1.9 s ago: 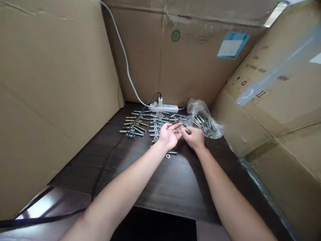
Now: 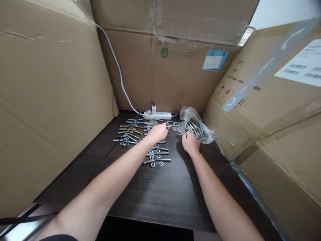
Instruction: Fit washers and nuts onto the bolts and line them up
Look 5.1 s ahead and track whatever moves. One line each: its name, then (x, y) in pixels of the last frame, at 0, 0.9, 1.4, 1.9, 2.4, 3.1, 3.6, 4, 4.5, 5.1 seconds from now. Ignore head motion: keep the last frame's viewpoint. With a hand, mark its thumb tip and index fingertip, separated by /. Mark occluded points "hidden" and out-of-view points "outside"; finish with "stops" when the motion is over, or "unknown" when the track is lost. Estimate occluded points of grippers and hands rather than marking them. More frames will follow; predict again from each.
brass-colored bolt: (181, 135) (178, 134) (180, 135) hidden hidden (178, 131) (170, 132) stops
left hand: (168, 131)/(167, 131) (168, 131)/(169, 130) (178, 135)/(178, 135) (177, 130)/(177, 129) (181, 130)/(180, 131) (180, 125)/(180, 128) (161, 125)/(162, 127) (143, 135)/(144, 140) stops
right hand: (186, 135)/(184, 137) (187, 133)/(184, 130) (188, 132)/(186, 130) (188, 132)/(186, 130) (186, 133)/(184, 132) (184, 134)/(181, 133) (178, 138)/(174, 139) (177, 138)/(172, 137) (174, 139)/(170, 138) (198, 135)/(198, 134)

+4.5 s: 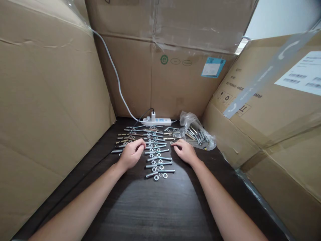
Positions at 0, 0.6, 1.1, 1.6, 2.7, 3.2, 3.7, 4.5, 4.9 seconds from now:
silver sleeve bolt: hidden hidden (202, 141) (184, 137) (162, 155) (163, 156) stops
silver hex nut: hidden hidden hidden (183, 137) (158, 154) stops
left hand: (143, 146)/(144, 150) (145, 146)/(146, 151) (146, 148)/(147, 152) (147, 150)/(149, 154) (156, 159)/(159, 155) (158, 156)/(157, 161) (157, 159)/(161, 157) (156, 158)/(158, 157) (158, 162)/(161, 159)
right hand: (176, 147)/(171, 145) (200, 142)/(199, 141) (199, 141)/(200, 141) (184, 139)/(183, 135) (160, 160)/(158, 156) (159, 160)/(158, 157) stops

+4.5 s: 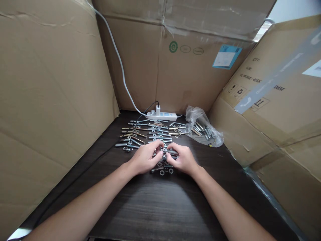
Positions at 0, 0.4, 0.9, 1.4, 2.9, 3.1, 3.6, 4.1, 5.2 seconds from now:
left hand: (162, 153)/(164, 151) (164, 157)/(168, 154) (165, 158)/(162, 159) (164, 156)/(168, 152) (164, 158)/(164, 158) (164, 157)/(163, 159) (163, 156)/(167, 152) (165, 157)/(162, 160) (163, 154)/(166, 150)

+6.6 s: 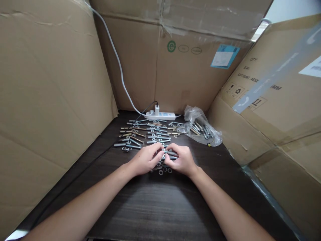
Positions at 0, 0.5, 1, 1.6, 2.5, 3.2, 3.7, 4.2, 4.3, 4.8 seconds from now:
silver sleeve bolt: (170, 153) (169, 152) (168, 152) (169, 152) (167, 152) (179, 138) (180, 137) (180, 135) (180, 135) (185, 133)
left hand: (163, 152)/(163, 156) (161, 147)/(161, 152) (162, 149)/(162, 154) (162, 149)/(163, 152) (173, 158)/(174, 162) (173, 138)/(173, 139) (175, 137)/(174, 137) (174, 136)/(173, 135) (174, 136)/(173, 135) (179, 138)/(181, 136)
right hand: (166, 156)/(166, 153) (166, 155)/(162, 150) (165, 154)/(161, 148) (163, 154)/(161, 149) (163, 157)/(159, 148) (188, 141)/(182, 135) (189, 138)/(188, 135) (186, 137)/(185, 135) (187, 136)/(185, 135) (195, 134)/(189, 132)

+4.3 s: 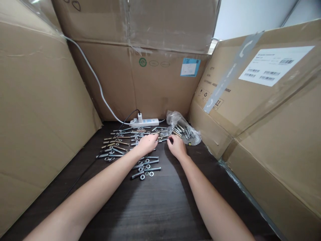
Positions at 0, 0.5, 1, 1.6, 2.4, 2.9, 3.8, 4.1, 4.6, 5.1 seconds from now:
silver sleeve bolt: hidden hidden hidden hidden hidden (188, 135) (188, 133) (175, 136) (145, 150) (147, 151)
left hand: (157, 142)/(157, 140) (162, 143)/(164, 141) (166, 148)/(172, 144) (153, 136)/(156, 139) (129, 150)/(132, 152) (130, 152)/(132, 154) (130, 153)/(133, 156) (132, 153)/(135, 153) (137, 156)/(138, 157) (138, 159)/(140, 156)
right hand: (169, 140)/(168, 139) (175, 137)/(170, 136) (174, 137)/(169, 136) (169, 142)/(164, 145) (183, 139)/(180, 136) (188, 139)/(188, 137) (188, 133)/(190, 133) (174, 135)/(176, 135) (149, 147)/(151, 147) (148, 152)/(146, 150)

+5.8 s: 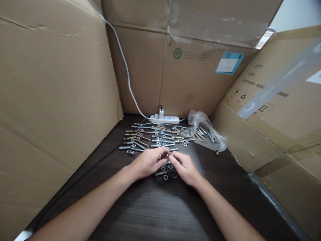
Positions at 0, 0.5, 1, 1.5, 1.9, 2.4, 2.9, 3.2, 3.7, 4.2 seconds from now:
left hand: (167, 160)/(168, 158) (167, 159)/(169, 157) (166, 156)/(167, 157) (166, 161)/(170, 158) (167, 159)/(167, 160) (166, 158)/(168, 152) (166, 160)/(169, 157) (167, 161)/(168, 159) (167, 153)/(165, 161) (166, 153)/(166, 160)
right hand: (170, 157)/(172, 165) (170, 157)/(176, 165) (169, 160)/(177, 168) (171, 157)/(179, 166) (169, 160)/(177, 168) (170, 158)/(177, 167) (170, 158)/(177, 167) (168, 159)/(175, 168) (168, 159)/(171, 164) (166, 162)/(163, 156)

